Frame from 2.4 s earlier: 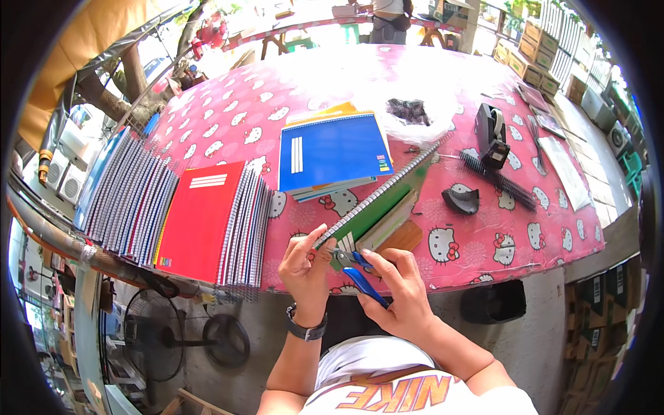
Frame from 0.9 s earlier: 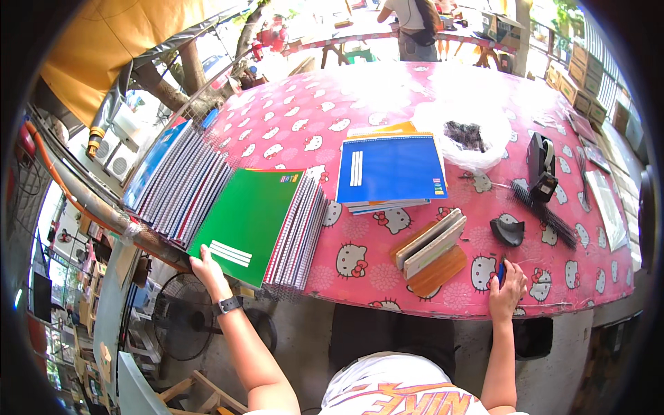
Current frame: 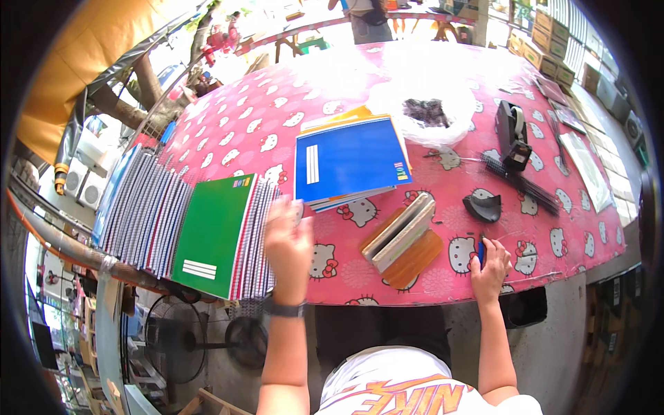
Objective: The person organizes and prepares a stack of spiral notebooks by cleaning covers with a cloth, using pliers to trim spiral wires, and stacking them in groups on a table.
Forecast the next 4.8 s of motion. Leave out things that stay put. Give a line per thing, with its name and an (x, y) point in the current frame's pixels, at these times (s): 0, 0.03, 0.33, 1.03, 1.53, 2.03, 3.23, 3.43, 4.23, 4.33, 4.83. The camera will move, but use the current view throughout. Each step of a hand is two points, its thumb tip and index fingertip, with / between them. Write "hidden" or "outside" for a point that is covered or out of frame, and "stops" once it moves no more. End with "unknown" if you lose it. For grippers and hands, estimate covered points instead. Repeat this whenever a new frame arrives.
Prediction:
blue notebook: (351, 158) (351, 158) (348, 159) (411, 232) (373, 195) (389, 184) (359, 248) (364, 250) (354, 253) (356, 250) (368, 243)
black spiral binding coil: hidden hidden hidden hidden hidden hidden hidden hidden (526, 177) (527, 220) (494, 264)
left hand: (304, 220)/(297, 203) (329, 215)/(323, 197) (365, 190)/(365, 178) (410, 277)/(426, 266) (315, 238)/(311, 232) (349, 234)/(343, 231) (278, 224)/(285, 213) (281, 226)/(287, 220) (432, 295)/(410, 243) (428, 275)/(423, 242) (451, 256)/(445, 236)
right hand: (477, 259)/(488, 240) (477, 260)/(488, 240) (475, 263)/(487, 244) (493, 216)/(456, 222) (451, 216)/(454, 204) (449, 193)/(451, 175) (440, 255)/(430, 243) (498, 181)/(498, 177) (535, 184)/(532, 171) (522, 216)/(515, 195) (480, 261)/(478, 247)

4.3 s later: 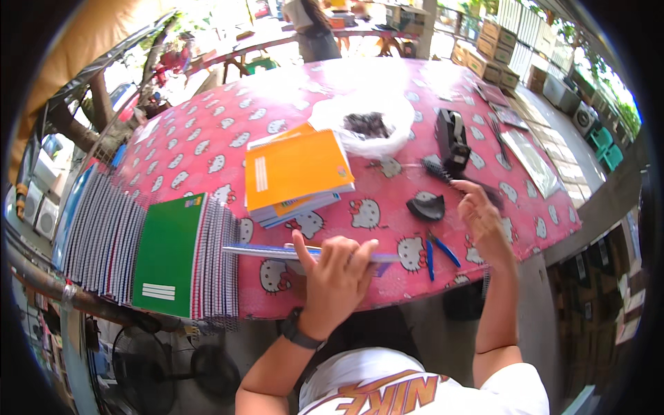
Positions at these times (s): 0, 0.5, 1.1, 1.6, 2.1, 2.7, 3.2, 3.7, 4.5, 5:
blue notebook: (309, 255) (319, 248) (320, 246) (299, 248) (300, 244) (305, 249) (312, 252) (310, 255) (326, 256) (312, 261)
black curved rubber pad: (426, 207) (426, 207) (426, 207) (424, 206) (416, 219) (412, 240) (410, 232) (384, 238) (359, 229) (343, 232)
black spiral binding coil: (472, 211) (444, 253) (438, 264) (439, 271) (439, 279) (443, 275) (441, 273) (431, 267) (424, 255) (387, 267)
left hand: (382, 272)/(372, 241) (402, 251)/(393, 234) (402, 259)/(397, 238) (402, 266)/(399, 256) (406, 258)/(398, 249) (386, 264)/(365, 254) (366, 257)/(345, 245) (358, 255)/(337, 231) (338, 260)/(307, 225) (257, 256)/(247, 250)
right hand: (466, 208)/(457, 190) (430, 253)/(426, 239) (421, 263)/(411, 239) (417, 213)/(435, 189) (436, 208)/(406, 210) (438, 241)/(401, 242) (420, 245)/(390, 238) (392, 244)/(369, 232) (363, 237)/(356, 224) (340, 247)/(330, 232)

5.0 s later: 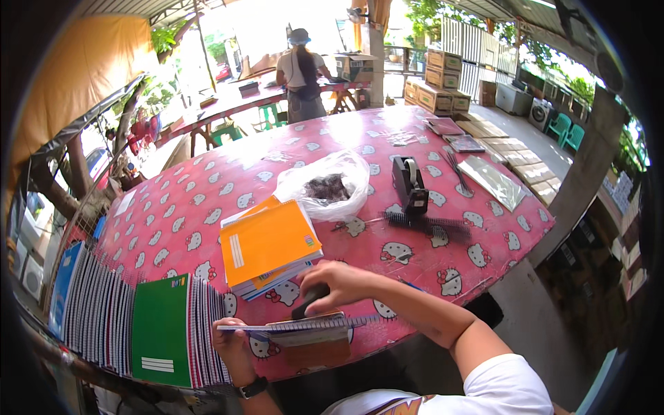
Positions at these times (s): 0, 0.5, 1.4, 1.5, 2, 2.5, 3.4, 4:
blue notebook: (290, 328) (294, 328) (289, 331) (289, 328) (288, 330) (309, 303) (300, 304) (313, 289)
blue-handled pliers: (411, 285) (411, 285) (411, 285) (411, 285) (411, 285) (411, 296) (329, 352) (316, 361)
black curved rubber pad: (310, 300) (286, 299) (261, 299) (260, 297) (285, 271) (382, 269) stops
black spiral binding coil: (358, 322) (336, 324) (318, 314) (312, 312) (315, 312) (323, 279) (309, 280) (313, 274)
left hand: (240, 330)/(230, 325) (244, 332)/(232, 323) (243, 324)/(228, 311) (243, 322)/(228, 309) (264, 327)/(246, 311) (297, 325)/(289, 331) (283, 328)/(270, 320) (287, 332)/(275, 325)
right hand: (310, 313)/(301, 301) (294, 313)/(280, 302) (268, 301)/(264, 295) (269, 306)/(259, 301) (292, 282)/(287, 259) (401, 295)/(420, 267) (348, 363)/(333, 336) (322, 358)/(303, 351)

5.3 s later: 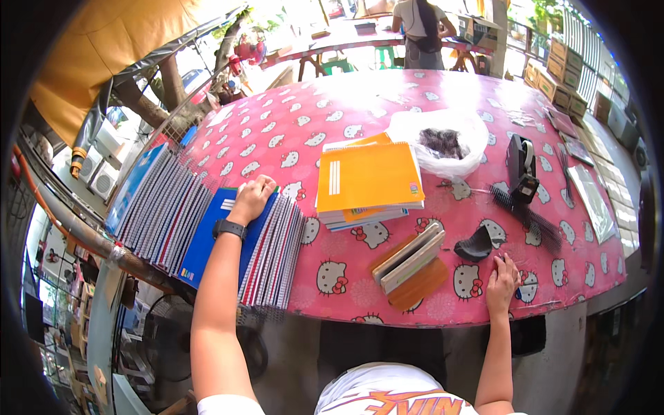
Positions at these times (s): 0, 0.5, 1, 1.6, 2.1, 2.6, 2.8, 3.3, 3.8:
orange notebook: (369, 175) (369, 175) (369, 175) (371, 173) (368, 176) (368, 176) (368, 174) (418, 202) (395, 220)
left hand: (274, 182)/(269, 183) (290, 198)/(285, 188) (387, 204)/(389, 177) (404, 205)/(401, 190) (398, 206)/(393, 191) (396, 201)/(392, 190) (396, 194)/(392, 187) (421, 248)/(430, 236) (349, 252)/(322, 219)
right hand: (495, 272)/(498, 258) (497, 274)/(501, 259) (496, 272)/(499, 259) (498, 273)/(500, 260) (495, 273)/(498, 260) (494, 274)/(497, 261) (495, 274)/(498, 261) (514, 232)/(470, 231) (466, 252)/(461, 228)

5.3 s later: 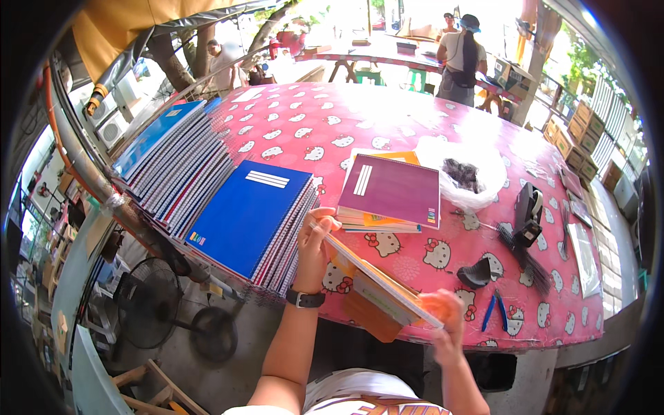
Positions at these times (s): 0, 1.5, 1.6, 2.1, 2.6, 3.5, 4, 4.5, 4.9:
orange notebook: (379, 277) (370, 261) (368, 259) (378, 257) (387, 267) (383, 273) (387, 273) (375, 260) (370, 261)
black curved rubber pad: (474, 274) (474, 274) (474, 274) (474, 274) (474, 274) (474, 274) (474, 274) (478, 271) (516, 292)
black spiral binding coil: hidden hidden hidden (506, 311) (478, 316) (480, 311) (480, 319) (478, 327) (478, 316)
left hand: (327, 220)/(332, 216) (456, 315)/(464, 282) (450, 310)/(457, 281) (449, 309)/(462, 278) (437, 300)/(442, 298) (446, 295)/(448, 288) (450, 311)/(456, 302) (458, 304)/(459, 299) (461, 299)/(451, 298)
right hand: (445, 314)/(448, 286) (522, 249)/(519, 233) (521, 244)/(517, 229) (492, 297)/(487, 274) (459, 312)/(457, 299) (462, 308)/(459, 284) (463, 311)/(460, 291) (472, 283)/(488, 264) (491, 296)/(494, 286)

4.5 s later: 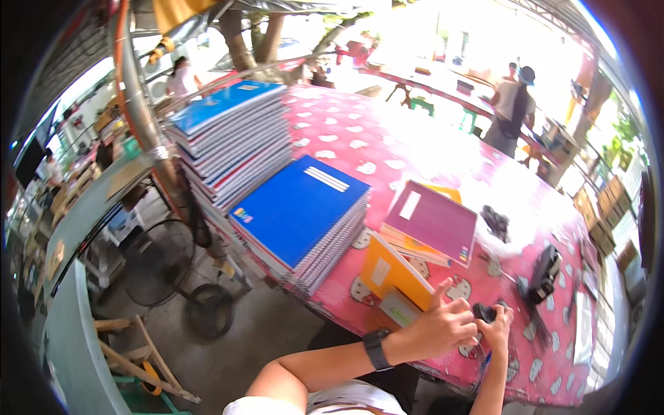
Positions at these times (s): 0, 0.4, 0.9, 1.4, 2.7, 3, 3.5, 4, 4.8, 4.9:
orange notebook: (405, 280) (400, 280) (400, 281) (400, 287) (411, 300) (413, 298) (406, 294) (410, 293) stops
black curved rubber pad: (485, 312) (517, 336) (481, 324) (472, 315) (461, 288) (449, 294) (438, 288) (420, 270) (403, 246) (395, 246)
black spiral binding coil: (483, 358) (486, 348) (489, 351) (488, 352) (475, 338) (474, 332) (460, 328) (452, 316) (438, 302) (434, 299)
left hand: (470, 335)/(472, 330) (475, 330)/(466, 327) (471, 329)/(469, 321) (450, 326)/(445, 315) (423, 306)/(421, 271) (423, 304)/(423, 259) (368, 256)/(367, 237) (372, 256)/(365, 235) (367, 253)/(362, 235) (366, 251)/(362, 232)
right hand: (477, 323)/(494, 307) (494, 336)/(499, 327) (481, 330)/(483, 322) (470, 320)/(465, 309) (465, 294)/(450, 281) (461, 303)/(439, 288) (454, 291)/(432, 276) (428, 270)/(410, 261) (412, 240)/(394, 241) (407, 241)/(388, 240)

